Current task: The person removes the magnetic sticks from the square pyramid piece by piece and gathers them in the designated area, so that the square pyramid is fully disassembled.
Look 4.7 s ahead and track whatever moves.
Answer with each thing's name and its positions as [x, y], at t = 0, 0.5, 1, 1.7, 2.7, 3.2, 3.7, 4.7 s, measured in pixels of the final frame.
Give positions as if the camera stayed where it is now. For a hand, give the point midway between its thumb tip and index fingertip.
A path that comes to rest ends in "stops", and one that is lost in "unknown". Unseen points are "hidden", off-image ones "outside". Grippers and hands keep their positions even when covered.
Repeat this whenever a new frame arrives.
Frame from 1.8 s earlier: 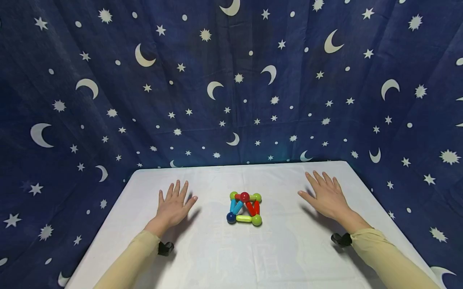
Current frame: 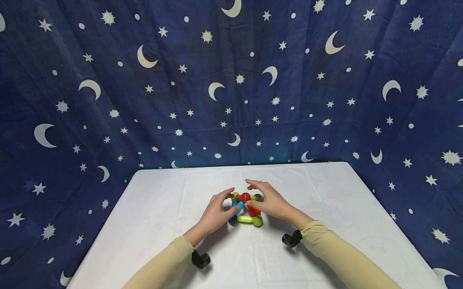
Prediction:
blue magnetic stick: [239, 206] [240, 206] [239, 204] [238, 199] [233, 199] [228, 197] [236, 184] [238, 183]
red magnetic stick: [252, 210] [252, 211] [251, 210] [247, 208] [245, 209] [245, 208] [239, 202] hidden
lime green magnetic stick: [253, 197] [253, 198] [254, 198] hidden hidden hidden [252, 206] [242, 207]
left hand: [238, 198] [244, 203] [244, 202] [242, 200] [234, 196] [227, 199] [242, 204] [238, 198]

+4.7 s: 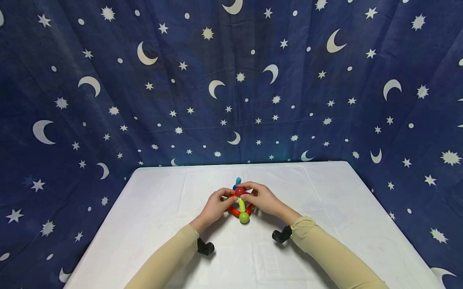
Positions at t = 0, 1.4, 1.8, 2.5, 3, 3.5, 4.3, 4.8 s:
square frame of magnetic sticks and balls: [241, 205] [241, 203] [239, 202] [238, 195] stops
red magnetic ball: [240, 192] [247, 193] [244, 190] [241, 193] [242, 191] [253, 186] [264, 187] [265, 187]
blue magnetic stick: [238, 181] [241, 182] [242, 180] [249, 177] stops
red magnetic stick: hidden [224, 196] [223, 191] [227, 178] stops
lime green magnetic stick: [242, 206] [246, 206] [242, 204] [234, 198] [236, 197] [227, 197] stops
left hand: [238, 196] [221, 194] [241, 213] [240, 198] [239, 197] [229, 194] [253, 196] [264, 192]
right hand: [241, 192] [248, 194] [243, 192] [240, 195] [241, 192] [253, 188] [264, 188] [266, 188]

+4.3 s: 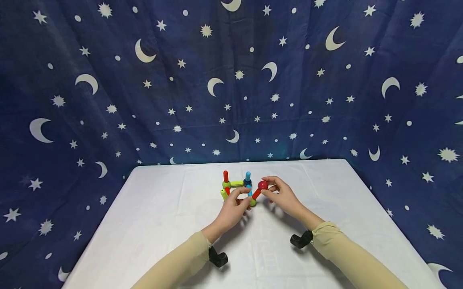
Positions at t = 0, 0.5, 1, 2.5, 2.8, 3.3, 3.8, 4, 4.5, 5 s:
red magnetic ball: [263, 185] [264, 185] [264, 185] [280, 171] [279, 171] [277, 172] stops
left hand: [253, 194] [263, 190] [263, 189] [258, 199] [253, 201] stops
right hand: [263, 186] [265, 186] [264, 185] [281, 172] stops

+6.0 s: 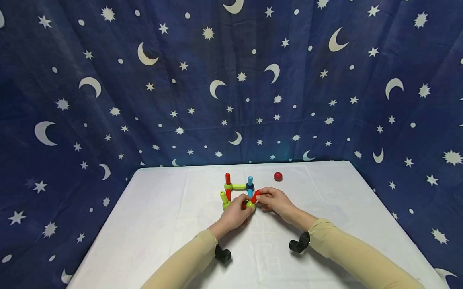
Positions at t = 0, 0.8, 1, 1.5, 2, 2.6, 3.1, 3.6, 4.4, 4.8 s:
square frame of magnetic sticks and balls: [239, 196] [239, 196] [239, 196] [238, 196] [238, 196] [238, 196] [239, 199] [232, 199] [226, 196] [225, 195]
red magnetic stick: [255, 197] [258, 196] [258, 196] [267, 193] [283, 193] [281, 194] hidden hidden [281, 193] [281, 193]
blue magnetic stick: [250, 181] [250, 181] [250, 181] [250, 181] [250, 181] [250, 181] [253, 187] [251, 193] [247, 196] [248, 195]
lime green magnetic stick: [224, 197] [224, 197] [223, 197] [223, 197] [223, 197] [223, 197] [222, 197] [215, 190] [213, 182] [212, 182]
left hand: [255, 206] [254, 207] [254, 207] [255, 207] [254, 207] [254, 207] [252, 212] [237, 215] [240, 202] [243, 201]
right hand: [259, 197] [261, 196] [261, 196] [270, 193] [285, 192] [285, 190] [260, 186] [253, 192] stops

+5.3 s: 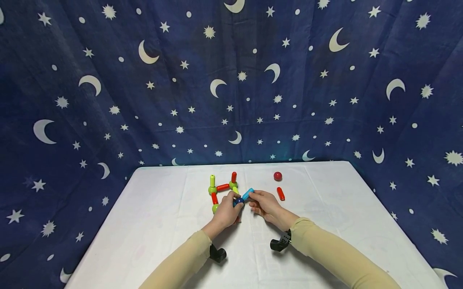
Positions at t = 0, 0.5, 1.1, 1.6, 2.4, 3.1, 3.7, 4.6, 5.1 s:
blue magnetic stick: [247, 194] [250, 193] [288, 186] [292, 192] stops
red magnetic stick: [234, 177] [234, 177] [241, 182] [244, 189] [235, 195] [235, 194] [236, 194] [248, 194] [248, 194]
lime green magnetic stick: [213, 181] [213, 181] [220, 178] [232, 175] [231, 177] [231, 177] [232, 177] [239, 179] [239, 179]
left hand: [243, 201] [243, 201] [242, 209] [230, 209] [218, 208] [235, 200] [239, 200] [243, 203] [243, 203]
right hand: [251, 194] [252, 193] [291, 183] [293, 190] [294, 190] [248, 190] [238, 195] [249, 194] [251, 194]

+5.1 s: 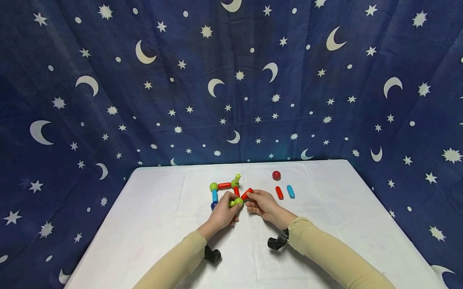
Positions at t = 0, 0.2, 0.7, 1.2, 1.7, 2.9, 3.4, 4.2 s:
square frame of magnetic sticks and balls: [226, 194] [226, 194] [226, 195] [226, 194] [226, 194] [226, 194] [230, 196] [235, 200]
red magnetic stick: [247, 193] [247, 194] [247, 195] [248, 194] [276, 182] [302, 191] stops
lime green magnetic stick: [237, 178] [237, 178] [237, 178] [237, 178] [238, 178] [238, 178] [244, 183] [255, 193]
left hand: [242, 202] [242, 203] [242, 203] [242, 203] [242, 203] [242, 203] [245, 209] [240, 216]
right hand: [249, 193] [249, 194] [250, 194] [250, 194] [279, 180] [304, 190] [294, 179] [255, 195]

